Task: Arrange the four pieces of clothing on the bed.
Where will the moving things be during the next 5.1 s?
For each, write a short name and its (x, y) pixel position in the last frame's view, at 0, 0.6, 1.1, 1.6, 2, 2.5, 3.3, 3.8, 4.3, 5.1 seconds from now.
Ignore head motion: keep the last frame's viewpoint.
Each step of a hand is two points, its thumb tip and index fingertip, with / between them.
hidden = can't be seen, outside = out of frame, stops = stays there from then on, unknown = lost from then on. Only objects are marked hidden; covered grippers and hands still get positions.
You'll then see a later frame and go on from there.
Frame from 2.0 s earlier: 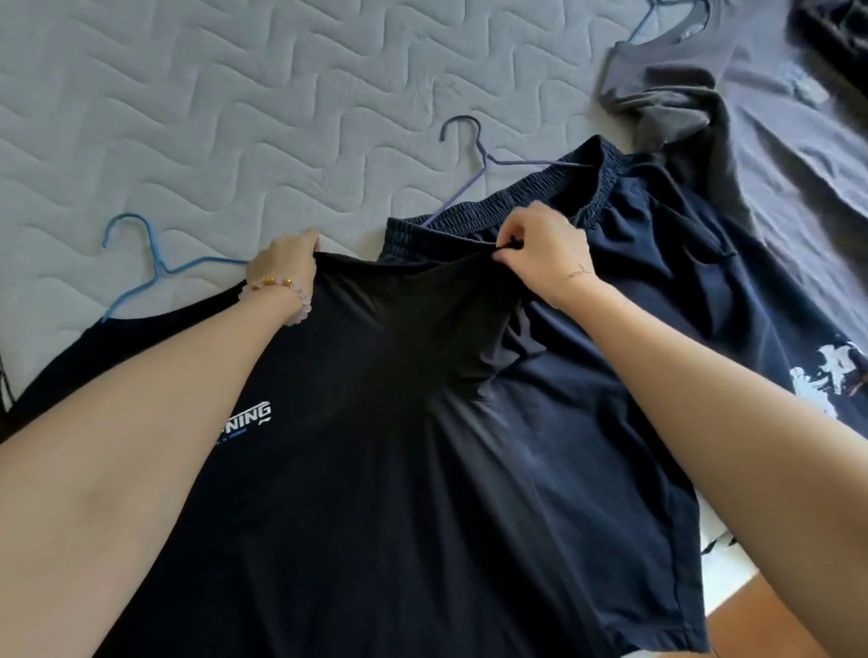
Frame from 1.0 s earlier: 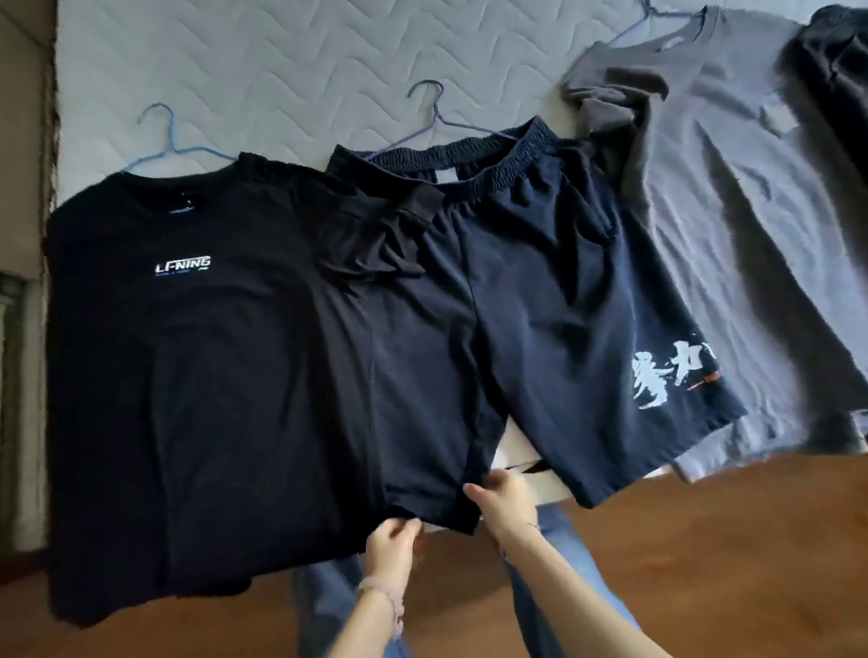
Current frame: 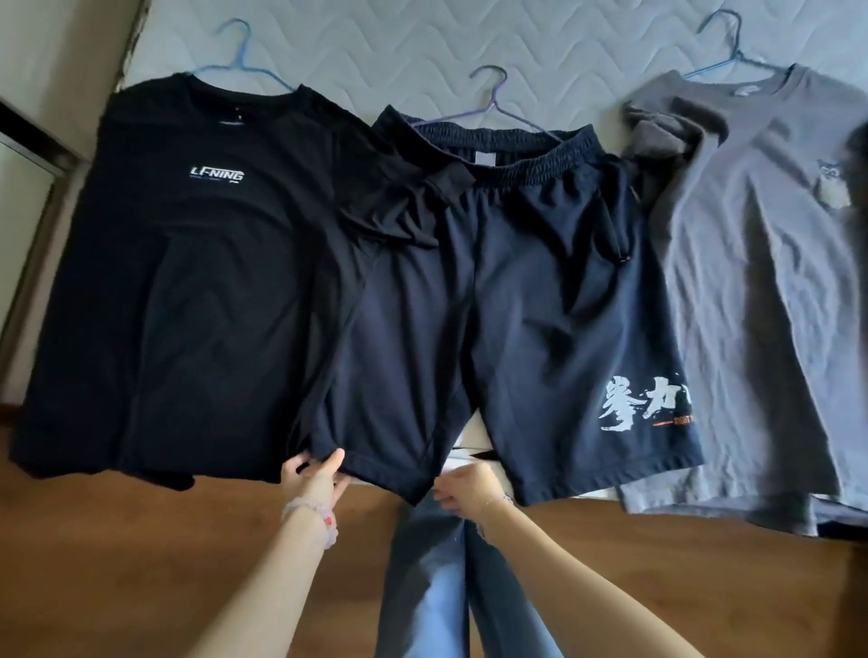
navy shorts with white print: (499, 312) (486, 311) (523, 321) (498, 322) (495, 312) stops
gray cat-print T-shirt on blue hanger: (766, 292) (766, 292) (766, 292) (766, 292) (747, 298) (759, 301) (756, 298) (762, 301) (761, 294) (781, 305)
left hand: (340, 452)/(321, 449) (521, 472)/(520, 479) (545, 484)/(552, 492) (594, 512)/(575, 502) (648, 496)/(627, 502) (635, 501)/(622, 503) (690, 539)/(669, 554) (687, 499)/(666, 500) (646, 520)/(634, 523) (653, 516)/(633, 507)
right hand: (440, 490)/(441, 497) (676, 419)/(678, 410) (712, 436)/(737, 447) (759, 486)/(766, 480) outside outside outside outside outside outside

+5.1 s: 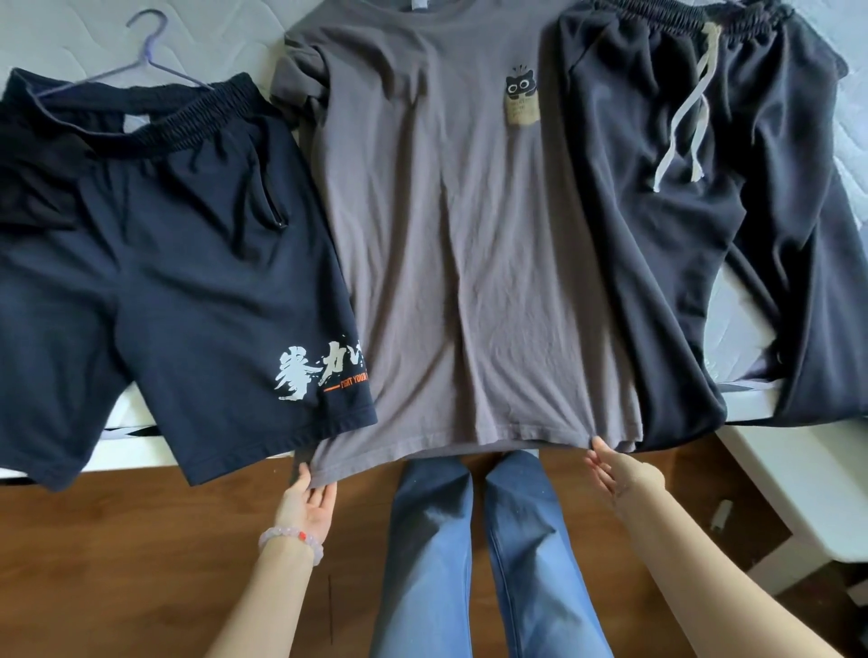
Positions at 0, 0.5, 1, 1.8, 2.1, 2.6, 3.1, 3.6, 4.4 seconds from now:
gray cat-print T-shirt on blue hanger: (461, 237) (448, 260) (440, 238) stops
black sweatpants with white drawstring: (719, 210) (719, 210) (719, 210) (717, 227) (715, 226) (718, 228) (729, 245) (711, 235) (717, 230)
right hand: (587, 439)/(591, 449) (605, 480)/(597, 479) (701, 447)/(693, 440) (745, 339)/(727, 341) (804, 317)/(792, 325) (815, 320)/(844, 340) outside/(798, 445) (772, 430)/(772, 420) (867, 342)/(864, 337)

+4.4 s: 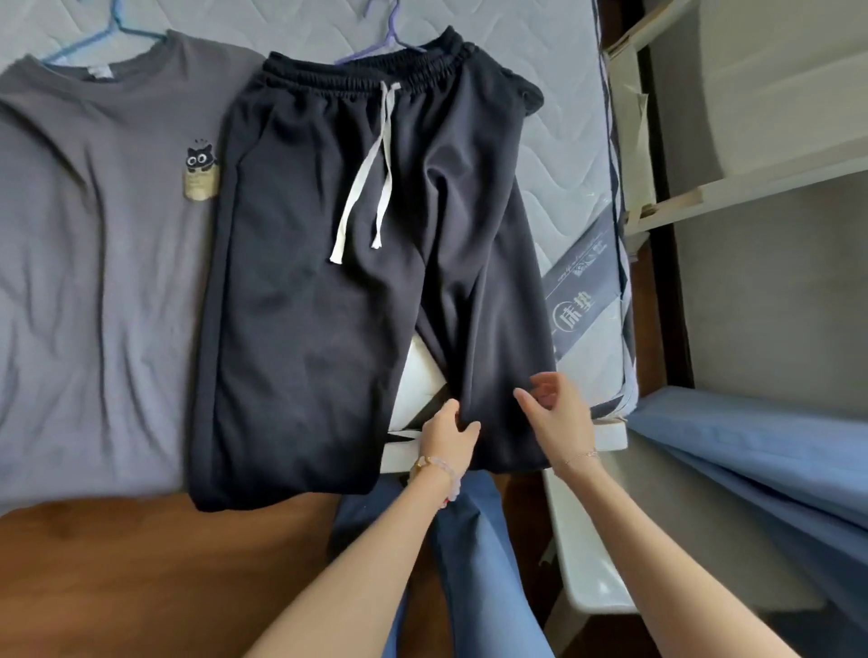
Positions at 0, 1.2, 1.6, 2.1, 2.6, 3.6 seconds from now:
black sweatpants with white drawstring: (380, 271) (390, 263) (390, 272) (381, 288) (382, 302) (414, 284)
left hand: (477, 421)/(467, 426) (469, 407)/(476, 409) (517, 436)/(519, 428) (495, 432)/(486, 411) (464, 438)/(448, 433) (502, 449)/(503, 453)
right hand: (513, 391)/(528, 384) (615, 416)/(595, 410) (570, 439)/(571, 439) (556, 503)/(554, 490) (584, 514)/(594, 520) (652, 442)/(655, 456)

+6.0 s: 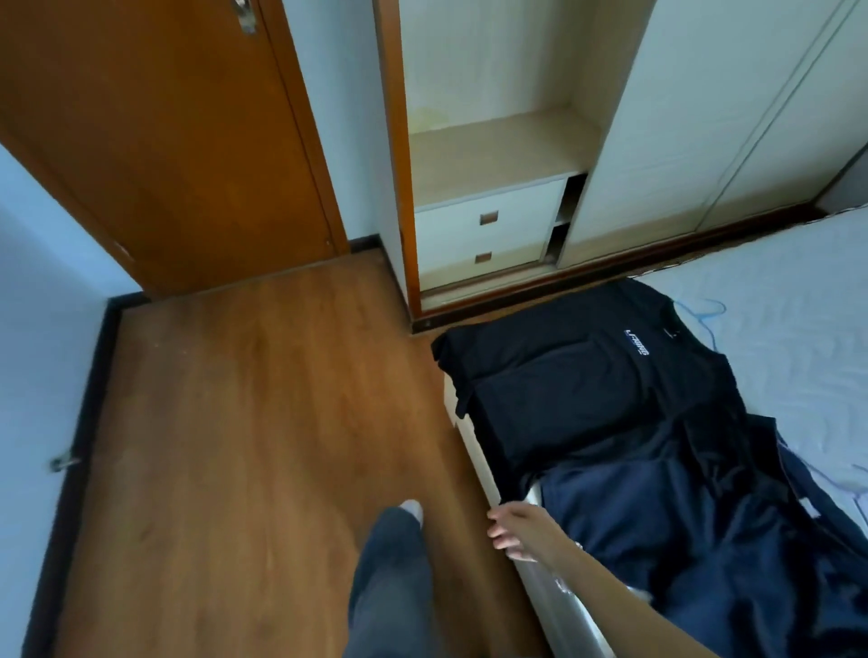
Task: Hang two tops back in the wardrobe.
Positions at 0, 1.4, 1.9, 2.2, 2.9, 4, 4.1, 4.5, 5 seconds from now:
black Li-Ning T-shirt on blue hanger: (583, 380) (583, 380) (595, 380) (598, 380) (610, 279) outside outside outside outside

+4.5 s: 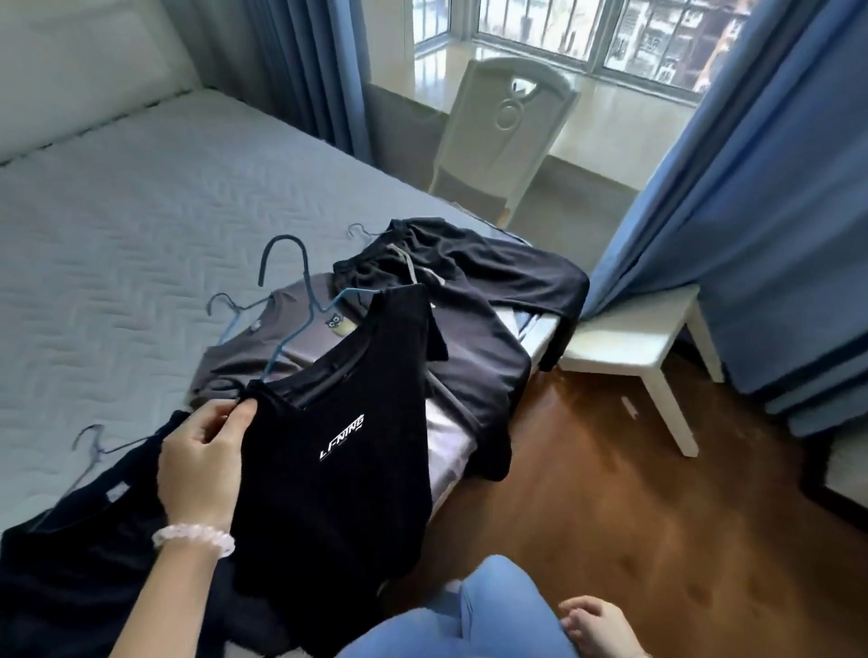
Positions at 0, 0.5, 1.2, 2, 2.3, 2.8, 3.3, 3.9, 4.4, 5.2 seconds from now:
black Li-Ning T-shirt on blue hanger: (339, 468) (368, 368) (316, 395) (326, 413) (302, 381) (211, 317) (221, 341) outside hidden hidden
gray cat-print T-shirt on blue hanger: (271, 339) (271, 339) (271, 339) (278, 333) (266, 300) (193, 182) (304, 222) (238, 444) outside hidden
left hand: (253, 395)/(261, 407) (280, 343)/(285, 347) (239, 400)/(244, 403) (247, 418)/(246, 425) (223, 394)/(220, 385) (97, 341)/(104, 346) (22, 496)/(35, 473) unknown
right hand: (578, 631)/(562, 635) (502, 369)/(491, 369) (321, 290)/(313, 290) (275, 290)/(288, 291) (256, 240)/(261, 243) (161, 93)/(169, 104) (230, 187)/(223, 199) outside unknown

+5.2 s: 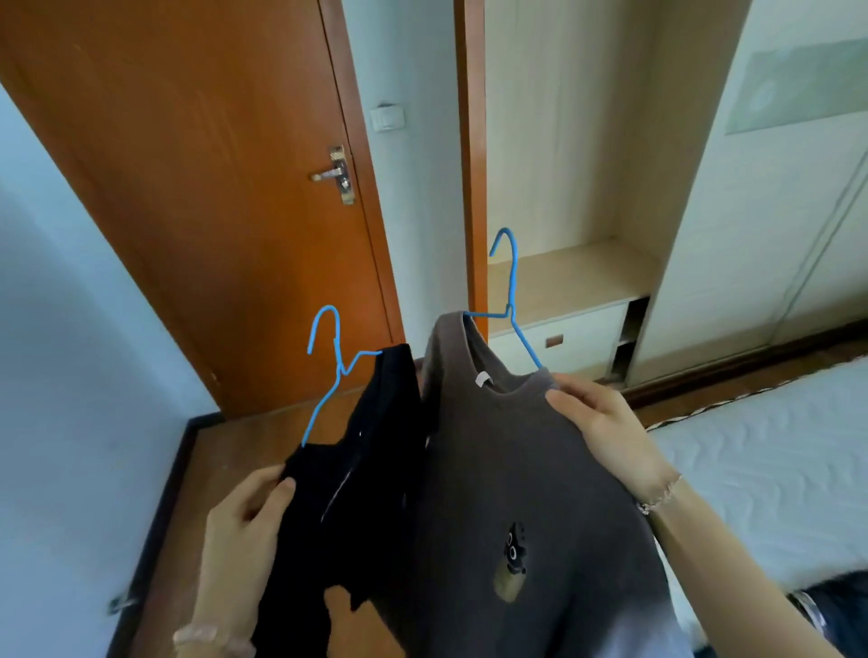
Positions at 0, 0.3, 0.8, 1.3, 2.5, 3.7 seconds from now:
black Li-Ning T-shirt on blue hanger: (346, 502) (400, 355) (466, 230) (509, 158) (628, 10) (626, 12)
gray cat-print T-shirt on blue hanger: (529, 509) (525, 382) (531, 251) (564, 170) (673, 32) (673, 38)
left hand: (295, 480)/(315, 477) (375, 332)/(385, 328) (464, 206)/(473, 205) (528, 123)/(529, 111) outside outside
right hand: (548, 394)/(528, 398) (538, 294)/(524, 295) (561, 210)/(551, 203) (592, 132)/(580, 125) outside outside

